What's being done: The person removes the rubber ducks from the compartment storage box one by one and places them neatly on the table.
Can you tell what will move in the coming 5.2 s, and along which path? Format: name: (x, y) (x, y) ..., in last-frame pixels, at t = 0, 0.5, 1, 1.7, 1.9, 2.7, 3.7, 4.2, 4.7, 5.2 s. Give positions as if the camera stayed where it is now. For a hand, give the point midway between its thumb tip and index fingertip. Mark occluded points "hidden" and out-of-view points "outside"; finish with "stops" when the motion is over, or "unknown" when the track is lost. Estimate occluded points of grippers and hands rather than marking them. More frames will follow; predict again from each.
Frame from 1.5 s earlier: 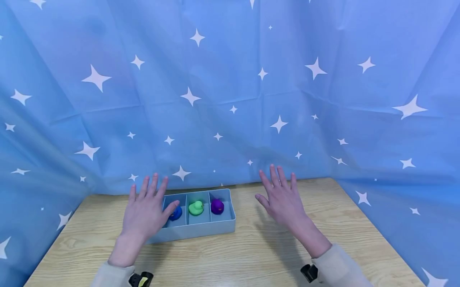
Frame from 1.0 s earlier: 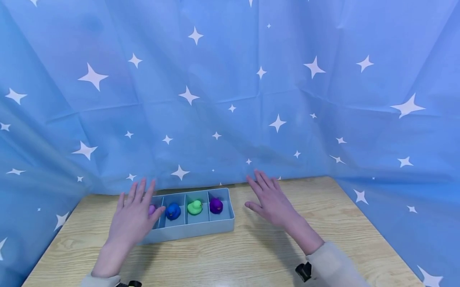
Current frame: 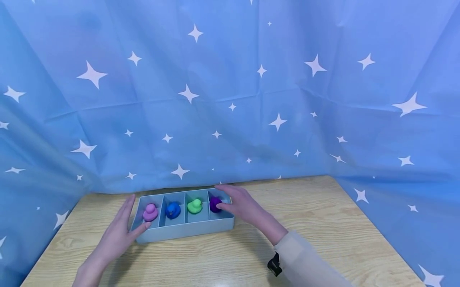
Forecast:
dark purple rubber duck: (215, 204) (215, 204) (215, 204) (215, 204) (215, 204) (215, 206) (215, 202) (221, 191) (236, 188) (243, 196)
right hand: (221, 197) (216, 199) (217, 203) (218, 203) (218, 203) (217, 207) (216, 203) (225, 190) (241, 186) (247, 195)

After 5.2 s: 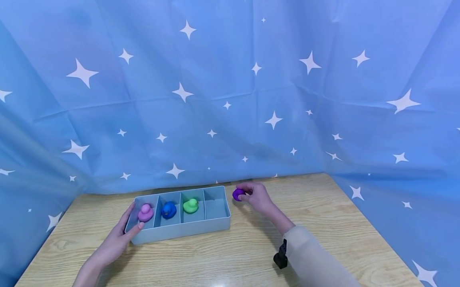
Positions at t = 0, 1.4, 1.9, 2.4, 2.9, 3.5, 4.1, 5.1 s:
right hand: (244, 194) (244, 200) (245, 200) (241, 192) (222, 188) (199, 194) (192, 201) (196, 202)

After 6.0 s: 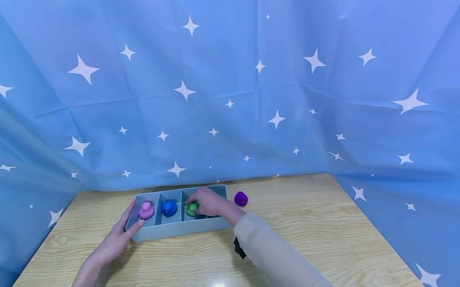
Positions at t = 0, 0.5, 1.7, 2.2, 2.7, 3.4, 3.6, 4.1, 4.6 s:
green rubber duck: (192, 209) (189, 208) (204, 192) (233, 186) (252, 190) (258, 197) stops
right hand: (195, 209) (192, 209) (208, 191) (237, 187) (257, 190) (264, 197) (264, 197) (264, 198) (261, 193)

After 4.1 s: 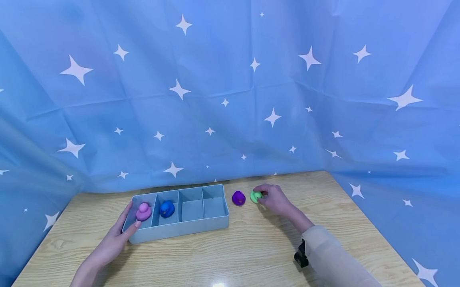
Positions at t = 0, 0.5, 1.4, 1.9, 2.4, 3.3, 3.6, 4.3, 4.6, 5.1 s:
right hand: (261, 196) (259, 191) (236, 187) (210, 194) (186, 200) (165, 205) (166, 206) (166, 211) stops

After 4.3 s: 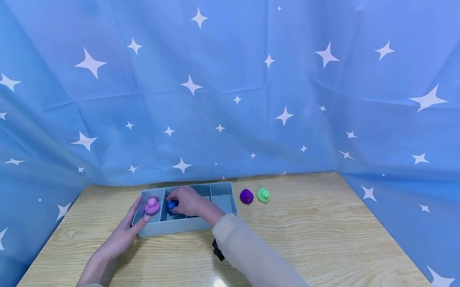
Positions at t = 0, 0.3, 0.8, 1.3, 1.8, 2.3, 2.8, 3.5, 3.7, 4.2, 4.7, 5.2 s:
blue rubber duck: (172, 206) (171, 207) (172, 208) (172, 208) (173, 202) (190, 191) (214, 183) (227, 182) (234, 182) (252, 183) (266, 186) (277, 187)
right hand: (174, 206) (174, 207) (174, 207) (174, 207) (175, 200) (194, 189) (219, 180) (233, 180) (239, 180) (257, 182) (271, 185) (283, 186)

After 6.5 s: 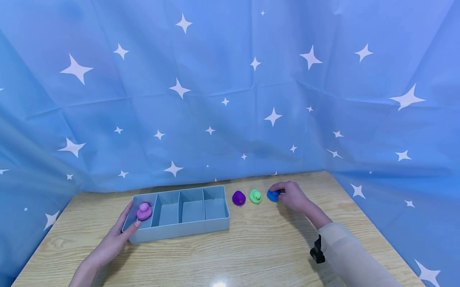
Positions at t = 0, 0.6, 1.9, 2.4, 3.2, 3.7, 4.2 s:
right hand: (281, 194) (272, 184) (176, 194) (151, 199) (148, 202) (143, 204) (146, 206)

